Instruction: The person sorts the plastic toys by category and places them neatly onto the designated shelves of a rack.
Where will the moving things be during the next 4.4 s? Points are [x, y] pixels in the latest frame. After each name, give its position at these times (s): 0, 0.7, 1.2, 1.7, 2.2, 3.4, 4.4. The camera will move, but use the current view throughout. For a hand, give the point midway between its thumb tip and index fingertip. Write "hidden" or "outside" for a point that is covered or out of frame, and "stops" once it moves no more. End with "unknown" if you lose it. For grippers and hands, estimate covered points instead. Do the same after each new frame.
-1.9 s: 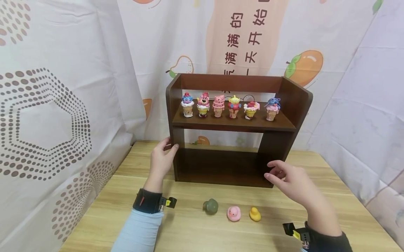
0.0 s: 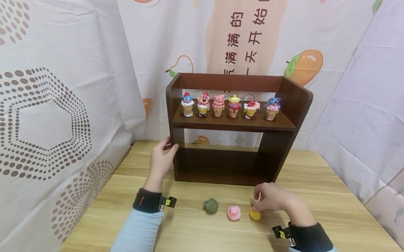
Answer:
yellow rubber duck: [255, 214] [255, 214] [255, 214] [255, 207] [253, 192] [243, 171] [223, 157]
right hand: [260, 207] [257, 213] [257, 213] [258, 207] [257, 194] [249, 174] [228, 159]

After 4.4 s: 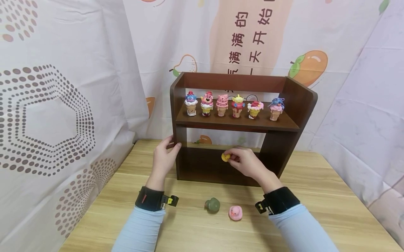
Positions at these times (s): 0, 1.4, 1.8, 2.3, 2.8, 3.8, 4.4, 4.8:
yellow rubber duck: [226, 157] [205, 161] [202, 167] [199, 169] stops
right hand: [230, 159] [208, 162] [205, 168] [203, 170] [201, 170] [204, 165] [209, 166] [214, 166]

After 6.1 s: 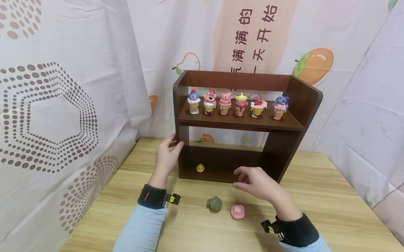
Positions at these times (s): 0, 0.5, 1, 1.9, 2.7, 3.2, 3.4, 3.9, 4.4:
pink rubber duck: [238, 211] [238, 211] [238, 211] [238, 211] [236, 212] [236, 212] [236, 212] [240, 204] [247, 188]
right hand: [238, 182] [240, 191] [242, 197] [242, 205] [242, 213] [243, 213] [243, 213] [244, 206] [252, 192]

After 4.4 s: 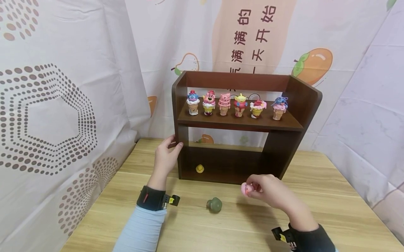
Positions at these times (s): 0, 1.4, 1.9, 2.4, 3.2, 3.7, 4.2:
pink rubber duck: [247, 189] [247, 172] [242, 171] [239, 167] [230, 163] [228, 165] [226, 168]
right hand: [251, 192] [254, 178] [250, 176] [246, 171] [235, 164] [233, 168] [231, 170]

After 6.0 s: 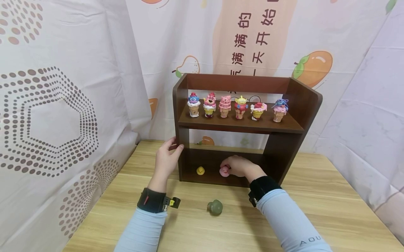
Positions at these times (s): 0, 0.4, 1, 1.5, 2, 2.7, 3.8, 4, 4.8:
right hand: [229, 173] [229, 173] [230, 167] [231, 168] [231, 169] [232, 172] [220, 184] [218, 186] [210, 201]

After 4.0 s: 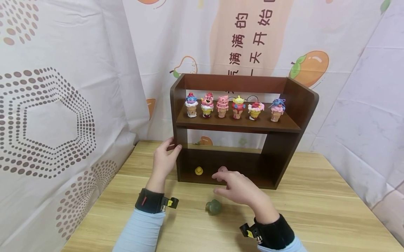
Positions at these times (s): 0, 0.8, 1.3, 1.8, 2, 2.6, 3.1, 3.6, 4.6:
dark green rubber toy: [213, 207] [213, 207] [213, 207] [210, 205] [210, 204] [210, 204] [216, 193] [222, 180] [237, 164]
right hand: [216, 186] [209, 201] [209, 205] [211, 209] [211, 211] [212, 209] [216, 196] [224, 180] [242, 167]

